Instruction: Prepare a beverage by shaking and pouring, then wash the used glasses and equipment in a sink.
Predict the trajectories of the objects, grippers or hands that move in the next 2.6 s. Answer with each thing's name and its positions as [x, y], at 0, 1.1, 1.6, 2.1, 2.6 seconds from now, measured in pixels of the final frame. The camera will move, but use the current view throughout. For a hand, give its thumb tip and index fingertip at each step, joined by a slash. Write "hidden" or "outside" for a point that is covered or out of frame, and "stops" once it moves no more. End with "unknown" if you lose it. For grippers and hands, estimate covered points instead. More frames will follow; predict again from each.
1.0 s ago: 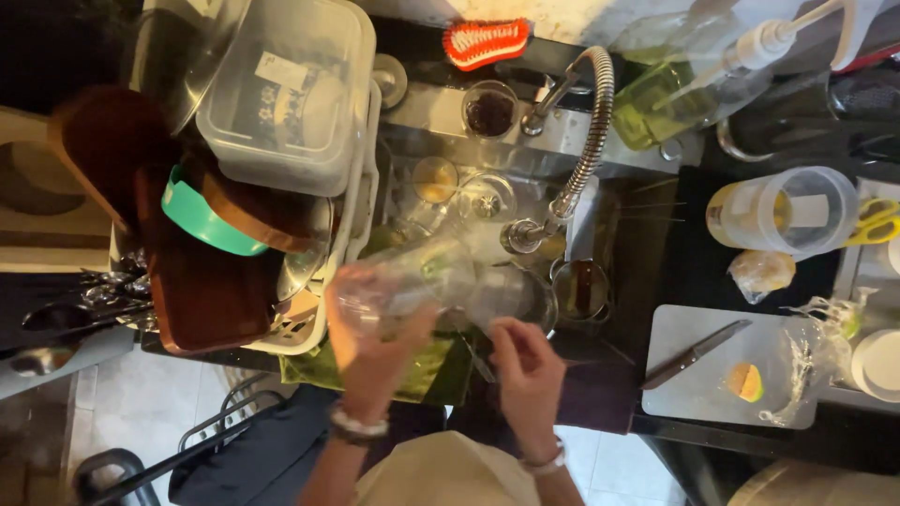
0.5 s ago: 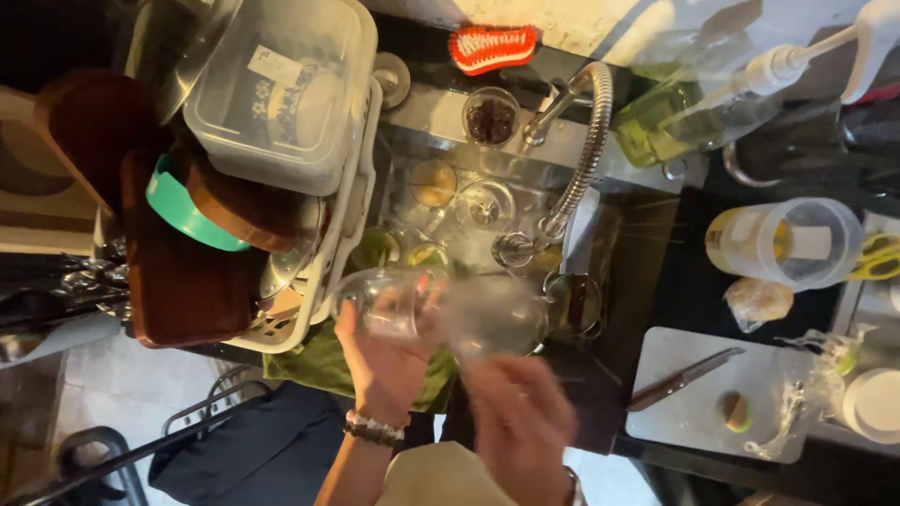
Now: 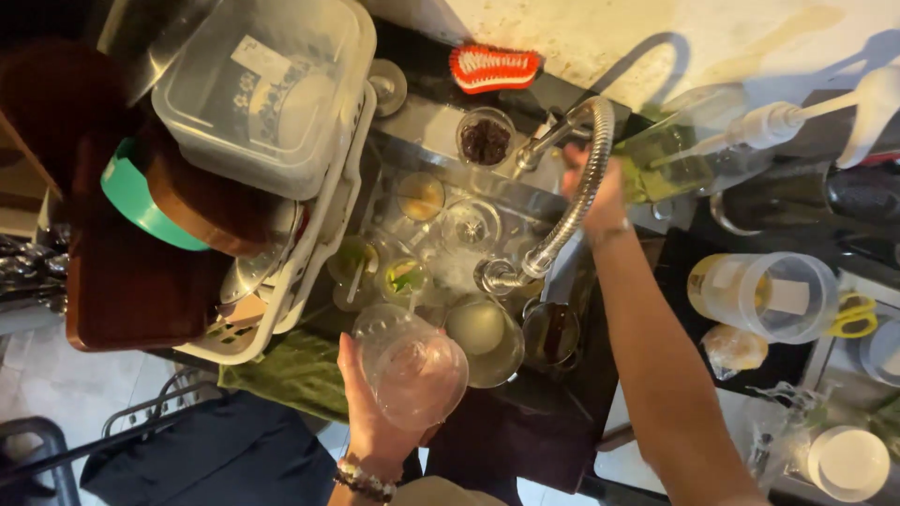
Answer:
clear plastic shaker cup: [411, 365] [504, 366] [539, 331] outside outside
clear domed shaker lid: hidden [683, 396] [594, 476] outside outside
left hand: [341, 339]/[423, 328] [536, 418]/[467, 304] [557, 363]/[544, 300] outside outside
right hand: [582, 155]/[584, 151] [672, 431]/[654, 427] [605, 495]/[591, 494] outside outside

